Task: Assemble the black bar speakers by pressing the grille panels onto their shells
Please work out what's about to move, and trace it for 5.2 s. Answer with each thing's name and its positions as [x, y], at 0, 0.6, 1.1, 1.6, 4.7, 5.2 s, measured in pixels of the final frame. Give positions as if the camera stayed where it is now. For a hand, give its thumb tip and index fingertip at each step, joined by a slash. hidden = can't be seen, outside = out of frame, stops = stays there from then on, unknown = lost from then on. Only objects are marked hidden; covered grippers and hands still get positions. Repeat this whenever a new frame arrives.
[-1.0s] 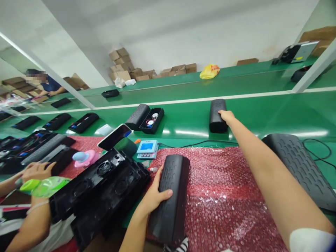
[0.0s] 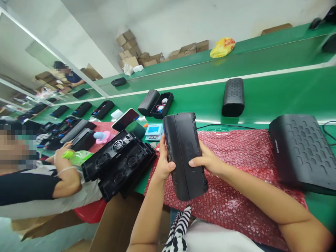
black bar speaker: [185, 155] [198, 140] [192, 147] [190, 146] [190, 140] [191, 142]
left hand: [175, 164]/[166, 134] [192, 147]/[177, 118] [184, 154]/[176, 132] [180, 155]/[177, 134] unknown
right hand: [191, 163]/[186, 138] [206, 139]/[199, 125] [194, 142]/[193, 133] [191, 151]/[192, 132] [194, 149]/[194, 133] [194, 149]/[193, 133]

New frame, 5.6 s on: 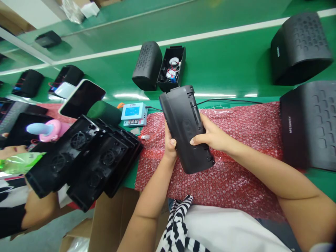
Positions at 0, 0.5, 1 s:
left hand: [172, 140]/[169, 117] [174, 140]/[166, 115] [179, 147]/[164, 118]
right hand: [192, 141]/[188, 115] [191, 135]/[188, 115] [193, 133]/[187, 114]

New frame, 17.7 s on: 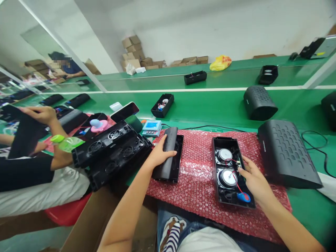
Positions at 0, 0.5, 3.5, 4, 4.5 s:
open black speaker shell with drivers: [232, 172] [214, 171] [196, 167] stops
black curved grille panel: [166, 154] [157, 158] [169, 160] stops
left hand: [175, 151]/[165, 134] [141, 150]/[172, 146] unknown
right hand: [236, 165]/[238, 156] [224, 162]/[226, 150] [206, 193]/[203, 169] [205, 192]/[207, 172] [203, 190]/[205, 172]

